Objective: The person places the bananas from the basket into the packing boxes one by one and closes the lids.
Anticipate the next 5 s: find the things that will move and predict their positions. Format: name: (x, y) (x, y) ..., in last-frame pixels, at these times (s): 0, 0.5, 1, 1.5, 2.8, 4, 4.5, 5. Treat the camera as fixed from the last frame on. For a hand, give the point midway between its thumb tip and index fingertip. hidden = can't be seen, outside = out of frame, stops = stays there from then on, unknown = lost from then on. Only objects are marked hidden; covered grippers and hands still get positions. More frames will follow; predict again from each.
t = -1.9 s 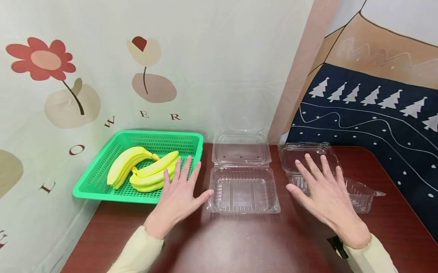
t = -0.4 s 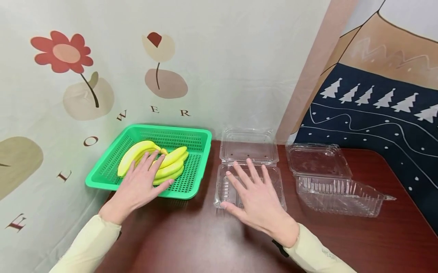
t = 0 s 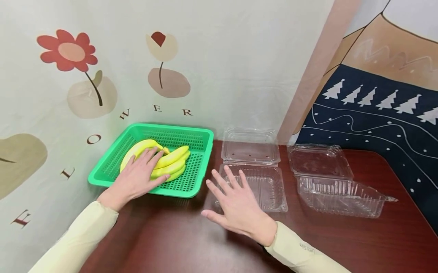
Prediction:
yellow banana bunch: (168, 165) (168, 165) (169, 165) (169, 164) (166, 161) (183, 160) (196, 161) (217, 165)
left hand: (160, 164) (162, 162) (167, 163) (165, 164) (157, 161) (175, 163) (189, 164) (209, 167)
right hand: (199, 197) (187, 203) unknown

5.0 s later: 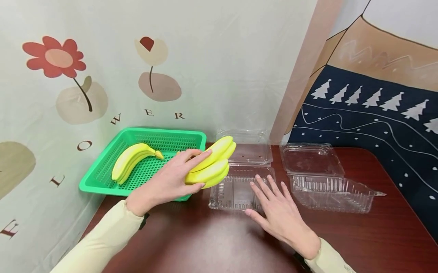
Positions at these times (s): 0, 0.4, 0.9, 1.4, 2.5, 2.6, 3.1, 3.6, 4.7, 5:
yellow banana bunch: (207, 166) (225, 170) (241, 179) (247, 182) (246, 189) (246, 190) (245, 192) stops
left hand: (201, 169) (220, 175) (237, 184) (245, 187) (245, 193) (245, 194) (244, 195) (247, 192) (223, 166) (220, 163)
right hand: (243, 198) (251, 199) (257, 201) (261, 201) unknown

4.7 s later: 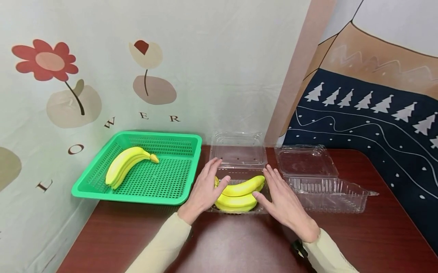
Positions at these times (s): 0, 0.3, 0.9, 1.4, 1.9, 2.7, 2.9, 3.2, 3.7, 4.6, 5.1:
left hand: (219, 169) (215, 165) (211, 159) (208, 156) (208, 155) (207, 154) (206, 153) (204, 151) (201, 150) (200, 160) (200, 166)
right hand: (254, 181) (254, 175) (254, 165) (254, 158) (258, 155) (264, 153) (266, 152) (267, 151) (269, 152) (271, 162) (271, 170)

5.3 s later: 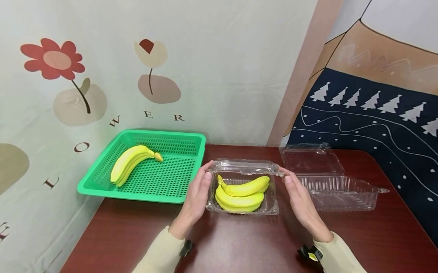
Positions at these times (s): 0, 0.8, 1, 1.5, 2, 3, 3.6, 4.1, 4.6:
left hand: (205, 168) (208, 181) (208, 184) (208, 193) stops
right hand: (277, 173) (272, 184) (271, 187) (268, 195) stops

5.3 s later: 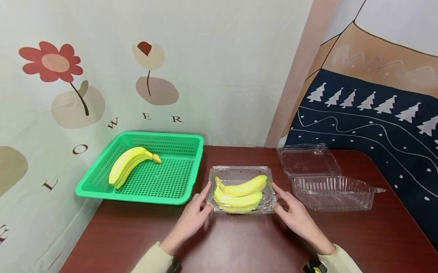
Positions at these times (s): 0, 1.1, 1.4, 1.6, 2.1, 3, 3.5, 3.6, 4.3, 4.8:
left hand: (205, 194) (210, 192) (210, 191) (209, 189) (195, 177) (170, 169) (153, 166) (151, 165) (141, 155) (136, 152)
right hand: (267, 194) (261, 194) (264, 190) (263, 190) (254, 189) (212, 199) (188, 207) (186, 208) (171, 215) (172, 216)

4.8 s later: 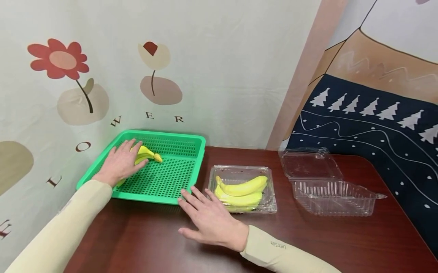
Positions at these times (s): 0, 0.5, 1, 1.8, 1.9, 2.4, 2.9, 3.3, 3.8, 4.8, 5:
yellow banana bunch: (133, 159) (131, 161) (130, 162) (136, 155) (136, 152) (142, 145) (161, 140) (182, 141) (209, 144) (258, 156) (270, 157)
left hand: (138, 151) (135, 152) (130, 156) (131, 147) (131, 145) (135, 140) (153, 136) (173, 137) (202, 141) (249, 151) (264, 155)

